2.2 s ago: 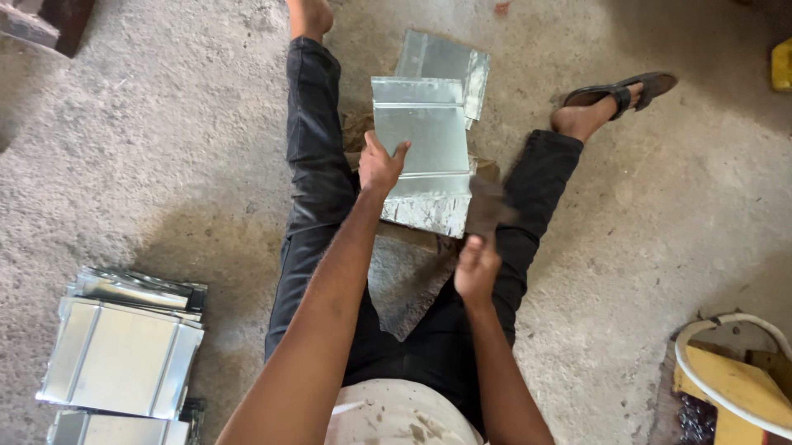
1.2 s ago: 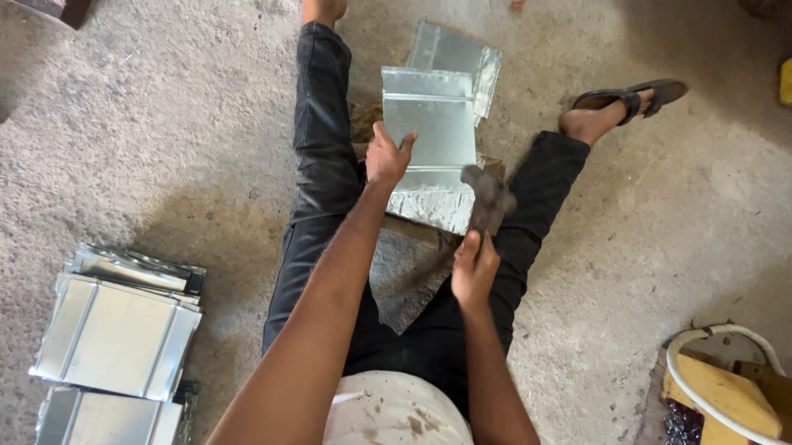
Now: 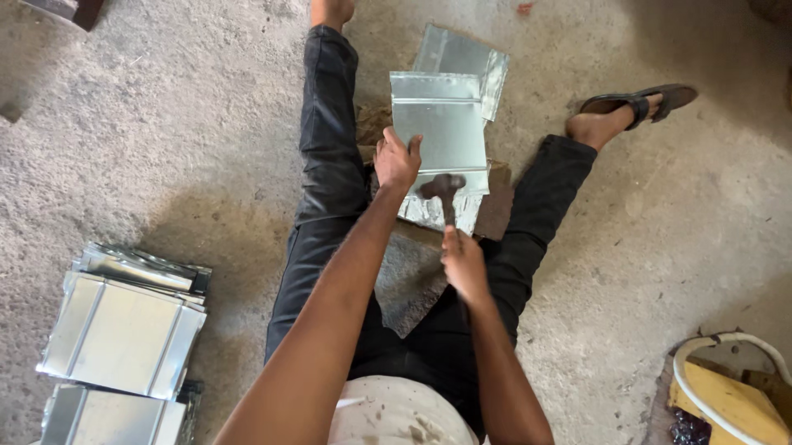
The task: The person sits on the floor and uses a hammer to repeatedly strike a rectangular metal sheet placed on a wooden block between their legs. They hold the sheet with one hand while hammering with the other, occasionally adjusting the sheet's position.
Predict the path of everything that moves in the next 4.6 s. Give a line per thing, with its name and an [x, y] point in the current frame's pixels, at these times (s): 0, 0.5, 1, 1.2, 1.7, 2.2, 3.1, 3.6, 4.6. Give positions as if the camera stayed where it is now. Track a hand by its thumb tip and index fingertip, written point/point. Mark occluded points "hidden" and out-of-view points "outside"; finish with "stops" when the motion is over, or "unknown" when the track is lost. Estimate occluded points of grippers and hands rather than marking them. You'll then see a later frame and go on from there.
ribbed rectangular metal sheet: [439, 132] [444, 126] [419, 125] [394, 130] [429, 166] [417, 159] [427, 148] [432, 136] [430, 141]
ball-peen hammer: [450, 225] [478, 217] [468, 253] [475, 256] [495, 270] [495, 264] [490, 245] [498, 232] [447, 229]
left hand: [419, 138]/[397, 134] [414, 134]/[401, 134] [386, 130]/[371, 129] [367, 138]/[352, 142] [452, 219]/[451, 210] [395, 163]/[374, 153] [406, 158]/[375, 142] [409, 154]/[377, 137] [405, 152]/[384, 140]
right hand: [446, 227]/[441, 249] [472, 224]/[462, 239] [469, 259]/[457, 278] [479, 261]/[462, 277] [504, 268]/[482, 277] [500, 261]/[481, 273] [485, 242]/[484, 252] [492, 244]/[482, 258] [444, 230]/[443, 241]

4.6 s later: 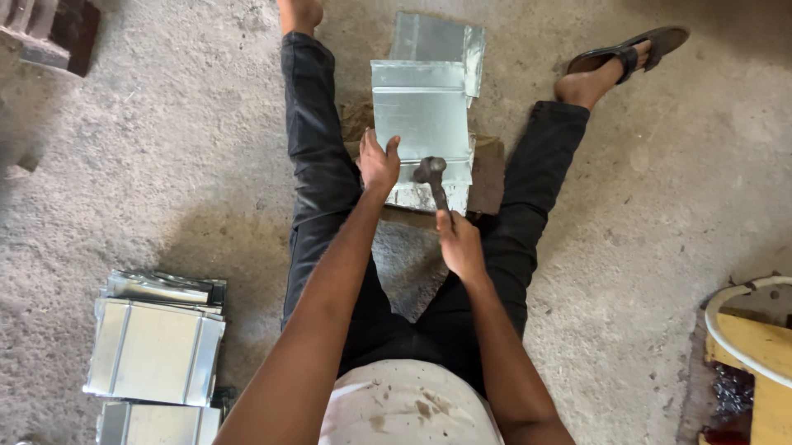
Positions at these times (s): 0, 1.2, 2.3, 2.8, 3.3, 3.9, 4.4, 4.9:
ribbed rectangular metal sheet: [421, 121] [426, 118] [412, 124] [410, 164] [422, 163] [400, 166] [406, 148] [400, 151]
ball-peen hammer: [443, 206] [446, 205] [489, 226] [503, 239] [501, 238] [456, 237] [463, 239] [601, 351]
left hand: [397, 136]/[375, 127] [383, 136]/[378, 131] [387, 139]/[370, 137] [400, 204]/[391, 212] [394, 156]/[355, 132] [372, 168]/[334, 158] [382, 157]/[342, 145] [375, 157]/[340, 149]
right hand: [439, 208]/[442, 220] [443, 220]/[448, 227] [495, 228]/[482, 247] [506, 233]/[493, 252] [501, 237]/[489, 254] [453, 247]/[451, 265] [466, 260]/[460, 277] [540, 307]/[522, 287]

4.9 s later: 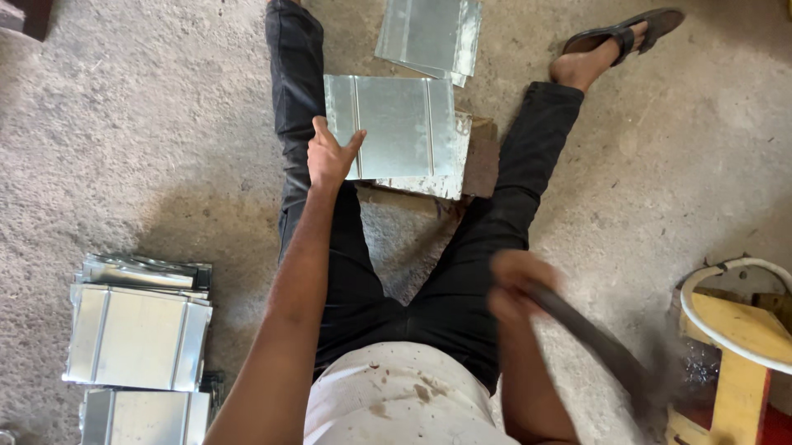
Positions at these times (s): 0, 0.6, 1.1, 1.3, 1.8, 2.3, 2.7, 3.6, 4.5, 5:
ribbed rectangular metal sheet: [390, 127] [391, 127] [392, 129] [388, 127] [393, 123] [393, 125] [390, 133] [393, 137] [393, 145] [396, 144]
ball-peen hammer: [588, 334] [677, 371] [649, 230] [632, 351] [677, 287] [543, 173] [518, 225] [538, 166] [674, 320] [690, 240]
left hand: [365, 132]/[327, 122] [366, 132]/[329, 122] [365, 134]/[328, 123] [363, 135]/[327, 126] [365, 132]/[327, 119] [366, 137]/[330, 124] [364, 139]/[327, 129] [366, 142]/[328, 128] [366, 153]/[330, 143] [366, 150]/[329, 138]
right hand: [532, 291]/[513, 271] [617, 334]/[584, 293] [613, 278]/[567, 264] [560, 296]/[541, 263] [633, 293]/[591, 264] [534, 218]/[508, 236] [500, 248]/[490, 243] [536, 223]/[512, 243] [611, 305]/[577, 263] [670, 256]/[612, 247]

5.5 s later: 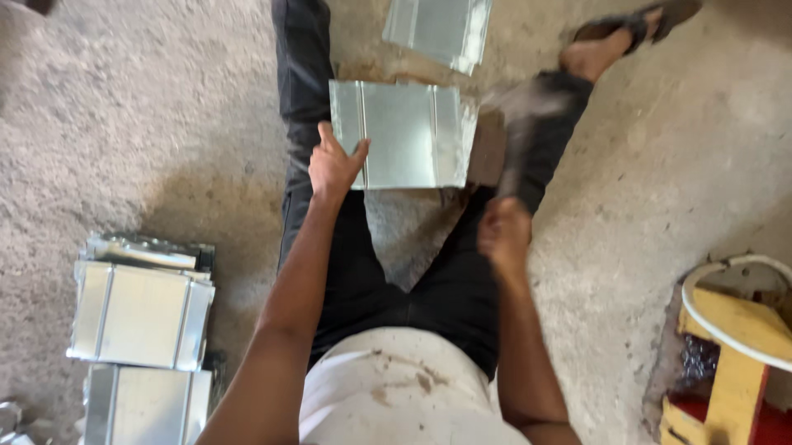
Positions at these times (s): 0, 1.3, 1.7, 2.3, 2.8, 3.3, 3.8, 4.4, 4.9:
ball-peen hammer: [515, 161] [503, 154] [522, 198] [656, 299] [703, 232] [533, 132] [460, 159] [451, 160] [680, 249]
left hand: [368, 144]/[331, 131] [370, 150]/[330, 130] [373, 153]/[333, 135] [372, 156]/[332, 137] [374, 153]/[333, 133] [375, 158]/[334, 138] stops
right hand: [512, 206]/[496, 224] [511, 203]/[498, 222] [516, 223]/[502, 216] [579, 264]/[556, 225] [665, 262]/[605, 237] [542, 190]/[512, 202] [463, 184]/[459, 197] [504, 183]/[483, 191] [620, 242]/[586, 206]

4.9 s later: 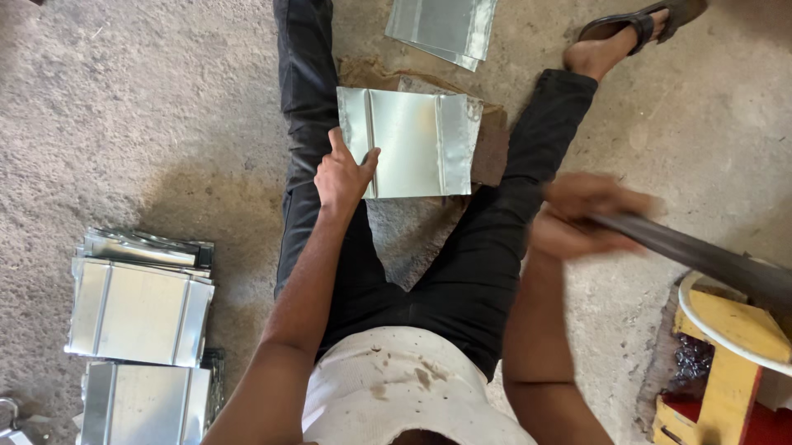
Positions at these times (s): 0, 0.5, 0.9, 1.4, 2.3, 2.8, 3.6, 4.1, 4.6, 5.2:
ribbed rectangular metal sheet: [405, 143] [404, 140] [400, 142] [407, 139] [402, 111] [429, 116] [412, 127] [396, 118] [384, 116] [389, 128]
ball-peen hammer: [681, 247] [674, 164] [461, 136] [599, 172] [493, 195] [474, 216] [467, 223] [468, 208] [440, 203] [435, 206]
left hand: [378, 155]/[336, 133] [377, 150]/[338, 130] [378, 148]/[334, 124] [379, 150]/[340, 128] [366, 178]/[336, 165] [403, 85]/[381, 62] [393, 158]/[381, 149] [355, 125]/[343, 110] [348, 128]/[330, 106] [357, 144]/[350, 127]
right hand: [621, 240]/[587, 203] [650, 197]/[590, 189] [471, 163]/[464, 185] [554, 186]/[538, 165] [485, 225]/[470, 234] [466, 245]/[461, 259] [459, 251]/[448, 251] [453, 233]/[449, 231] [433, 225]/[431, 237] [433, 230]/[433, 235]

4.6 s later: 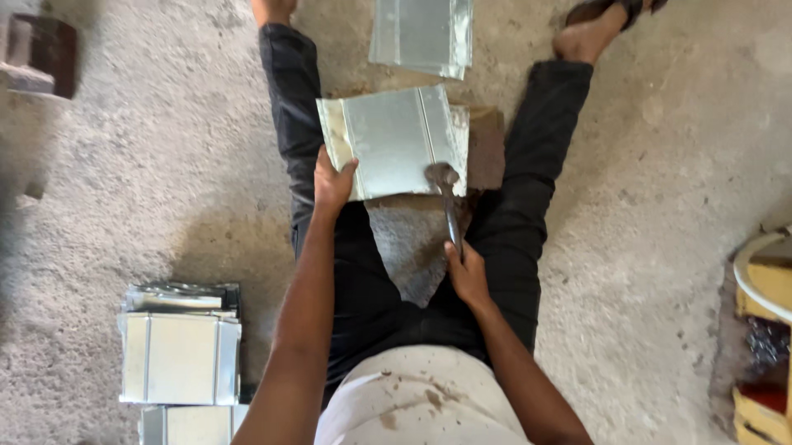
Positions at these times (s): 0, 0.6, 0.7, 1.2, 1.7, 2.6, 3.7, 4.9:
ribbed rectangular metal sheet: [387, 143] [392, 154] [394, 141] [394, 127] [391, 123] [390, 126] [396, 134] [393, 128]
ball-peen hammer: [452, 220] [447, 223] [449, 213] [481, 222] [635, 223] [686, 358] [692, 194] [504, 164]
left hand: [354, 160]/[335, 142] [363, 174]/[355, 158] [364, 172]/[358, 159] [360, 147]/[343, 128] [359, 143]/[338, 131] stops
right hand: [447, 242]/[447, 254] [447, 247]/[449, 252] [448, 243]/[451, 251] [472, 250]/[466, 263] [597, 285]/[554, 269] [623, 325]/[594, 279] [649, 242]/[600, 238] [519, 220]/[504, 239]

